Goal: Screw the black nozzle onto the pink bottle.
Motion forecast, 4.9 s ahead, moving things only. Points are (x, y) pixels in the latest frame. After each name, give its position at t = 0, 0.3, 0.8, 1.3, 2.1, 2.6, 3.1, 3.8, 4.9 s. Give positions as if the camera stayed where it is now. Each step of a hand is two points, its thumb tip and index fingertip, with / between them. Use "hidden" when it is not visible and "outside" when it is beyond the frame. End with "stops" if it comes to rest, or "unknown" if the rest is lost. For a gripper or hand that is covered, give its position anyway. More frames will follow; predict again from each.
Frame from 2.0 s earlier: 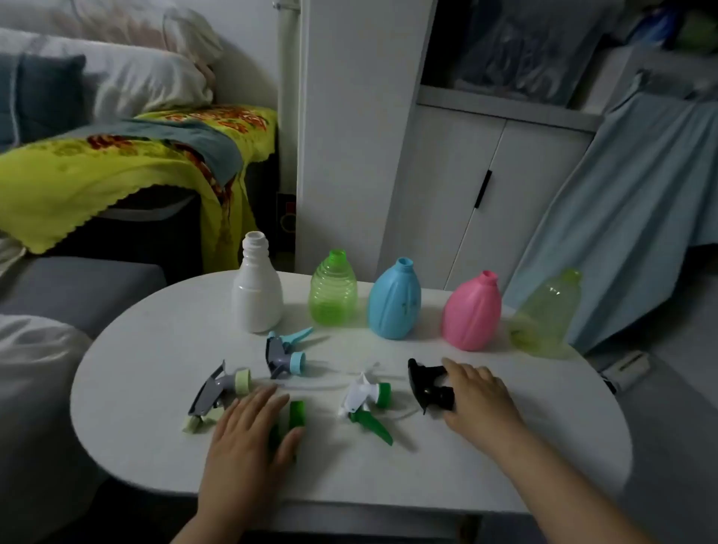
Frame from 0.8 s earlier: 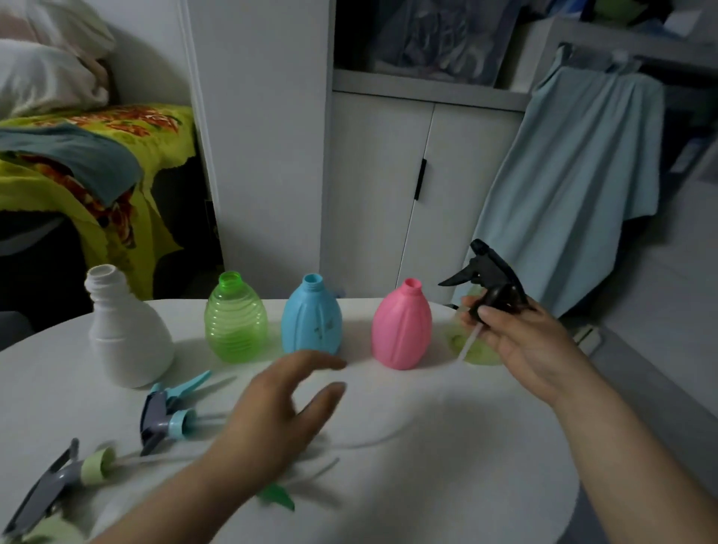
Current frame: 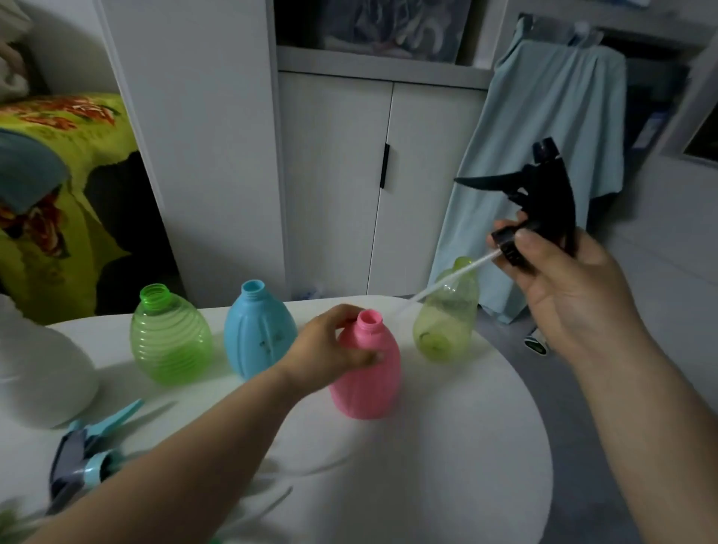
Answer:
black spray nozzle: (545, 200) (443, 210) (345, 300) (338, 302) (354, 301) (352, 304) (351, 311) (360, 308) (372, 323)
pink bottle: (367, 368) (356, 392) (354, 395) (356, 396) (364, 396) (363, 396) (361, 401) (361, 394) (353, 394)
left hand: (378, 353)/(374, 314) (369, 381)/(359, 333) (371, 379)/(355, 330) (372, 384)/(355, 330) (381, 399)/(361, 334) (388, 399)/(356, 338) (367, 410)/(364, 335) (375, 401)/(354, 333) (364, 403)/(355, 334)
right hand: (518, 232)/(523, 219) (423, 249)/(432, 232) (349, 337)/(346, 320) (335, 348)/(344, 321) (339, 343)/(352, 315) (353, 353)/(354, 318) (354, 362)/(357, 334) (357, 349)/(353, 317) (344, 352)/(357, 316)

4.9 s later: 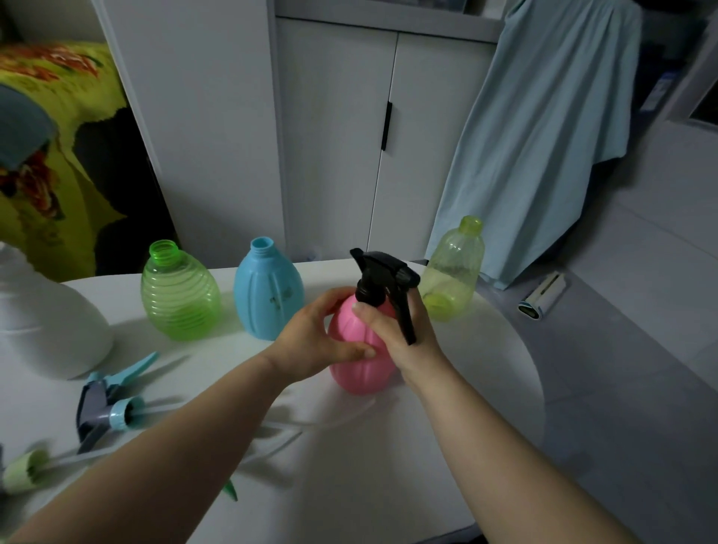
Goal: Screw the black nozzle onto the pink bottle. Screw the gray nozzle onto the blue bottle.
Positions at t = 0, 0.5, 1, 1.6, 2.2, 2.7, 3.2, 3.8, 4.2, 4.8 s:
black spray nozzle: (384, 277) (364, 278) (360, 269) (362, 268) (384, 213) (376, 218) (380, 223) (366, 218) stops
pink bottle: (362, 347) (365, 348) (364, 346) (366, 344) (371, 300) (369, 298) (370, 301) (360, 302) stops
gray and blue spray nozzle: (99, 409) (99, 409) (99, 409) (99, 409) (99, 409) (99, 409) (99, 409) (99, 409) (92, 409) (223, 267)
left hand: (373, 354)/(363, 291) (371, 355)/(364, 297) (375, 351)/(365, 285) (375, 349)/(362, 283) (222, 414)/(219, 377) (32, 488)/(46, 486) outside (2, 510)/outside outside outside
right hand: (355, 306)/(366, 272) (352, 301)/(360, 268) (354, 297)/(361, 281) (358, 300)/(361, 284) (362, 238)/(390, 231) (356, 244)/(380, 240) (362, 256)/(394, 250) (90, 433)/(99, 388) (104, 411)/(112, 386) (213, 299)/(209, 272)

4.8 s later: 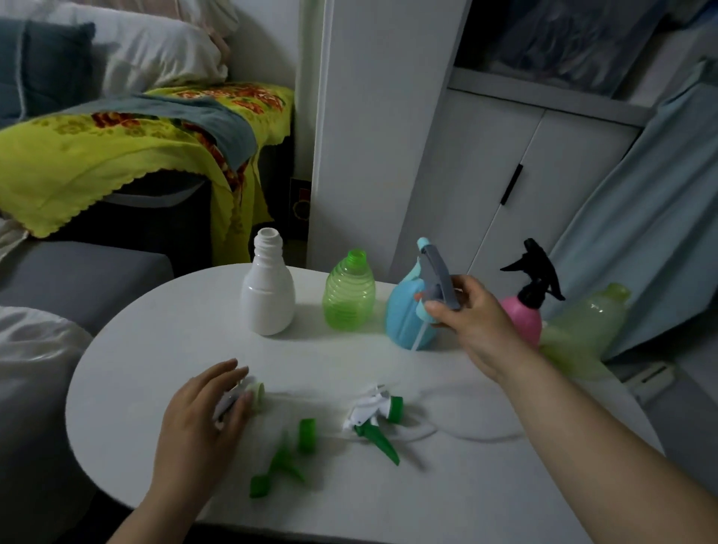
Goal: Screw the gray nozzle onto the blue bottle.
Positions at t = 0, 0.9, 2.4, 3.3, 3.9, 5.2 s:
gray and blue spray nozzle: (435, 280) (547, 288) (443, 276) (430, 276) (440, 275) (446, 286)
blue bottle: (408, 314) (421, 312) (413, 353) (417, 352) stops
left hand: (246, 403)/(249, 378) (443, 312)/(425, 269) (427, 359)/(414, 305) (433, 351)/(415, 297) (435, 351)/(415, 298) (427, 351)/(417, 300)
right hand: (418, 302)/(426, 281) (521, 311)/(528, 298) (426, 308)/(425, 283) (427, 317)/(430, 300) (426, 314)/(429, 298) (417, 308)/(428, 287)

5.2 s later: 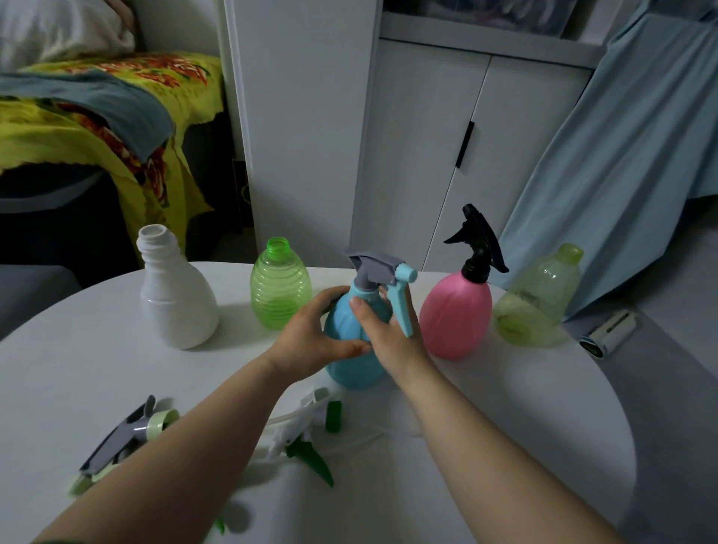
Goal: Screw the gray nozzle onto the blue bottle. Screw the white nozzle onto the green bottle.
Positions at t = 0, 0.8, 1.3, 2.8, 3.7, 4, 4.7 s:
gray and blue spray nozzle: (377, 271) (361, 273) (357, 270) (370, 231) stops
blue bottle: (358, 341) (358, 342) (358, 342) (363, 303) stops
white spray nozzle with green trigger: (297, 425) (297, 425) (297, 425) (297, 425) (303, 422) (328, 412) (391, 309)
left hand: (367, 347)/(353, 288) (364, 345)/(355, 293) (366, 345)/(351, 284) (194, 426)/(198, 409) (194, 491)/(212, 459) (192, 488)/(212, 453) (182, 500)/(207, 441)
right hand: (349, 300)/(362, 273) (352, 296)/(367, 283) (349, 298)/(348, 277) (349, 264)/(380, 248) (311, 429)/(324, 381) (335, 406)/(329, 363) (381, 328)/(373, 305)

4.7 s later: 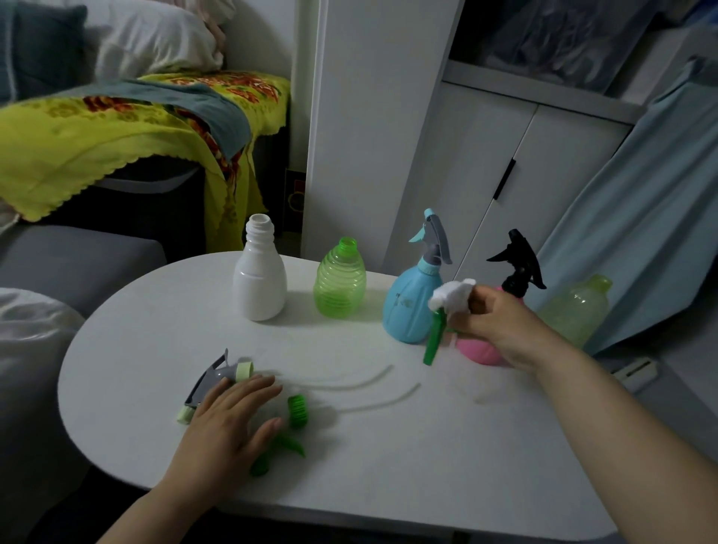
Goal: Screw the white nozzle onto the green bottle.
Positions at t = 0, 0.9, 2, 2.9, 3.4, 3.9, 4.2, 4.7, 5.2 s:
white spray nozzle with green trigger: (452, 301) (453, 212) (462, 175) (420, 155) (347, 242) (334, 247) (336, 244) (334, 248) (343, 247)
green ribbed bottle: (340, 280) (340, 280) (335, 319) stops
left hand: (291, 414)/(286, 390) (341, 279)/(322, 248) (352, 313)/(337, 269) (352, 313)/(331, 276) (353, 313)/(332, 277) (353, 312)/(330, 277) (342, 319)/(332, 279) stops
right hand: (437, 318)/(435, 297) (441, 233)/(442, 223) (437, 205)/(439, 189) (400, 187)/(402, 174) (337, 273)/(338, 259) (332, 281)/(335, 263) (322, 275)/(347, 262) (319, 281)/(343, 273) (331, 287)/(341, 270)

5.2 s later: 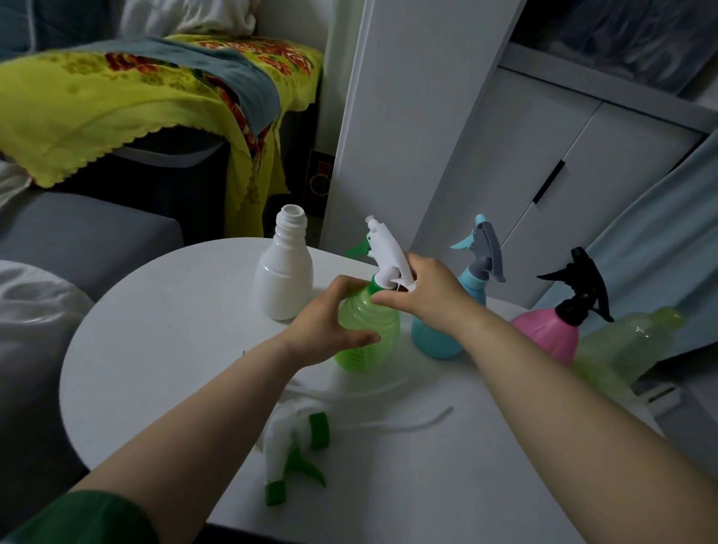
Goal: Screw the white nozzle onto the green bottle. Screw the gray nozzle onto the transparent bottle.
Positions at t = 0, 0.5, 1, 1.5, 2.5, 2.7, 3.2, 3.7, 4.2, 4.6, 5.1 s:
white spray nozzle with green trigger: (386, 254) (391, 258) (397, 258) (399, 258) (393, 251) (396, 251) (395, 251) (398, 253) (400, 242) (406, 237) (406, 237)
green ribbed bottle: (367, 329) (365, 329) (368, 329) (367, 327) (368, 321) (368, 321) (368, 320) (367, 321) (374, 310) (380, 304) (380, 304)
left hand: (378, 336)/(366, 286) (372, 339)/(370, 280) (373, 339)/(370, 281) (373, 335)/(365, 276) (369, 339)/(364, 282) (370, 338)/(364, 282) (370, 339)/(364, 283) (370, 339)/(371, 281) (362, 327)/(349, 267) (202, 353)/(212, 332) (189, 372)/(201, 356)
right hand: (367, 297)/(380, 278) (361, 291)/(379, 273) (367, 290)/(381, 270) (367, 292)/(386, 282) (379, 290)/(385, 257) (373, 286)/(389, 267) (374, 284)/(380, 264) (374, 283)/(380, 265) (374, 266)/(384, 256) (385, 271)/(411, 250) (247, 389)/(256, 351)

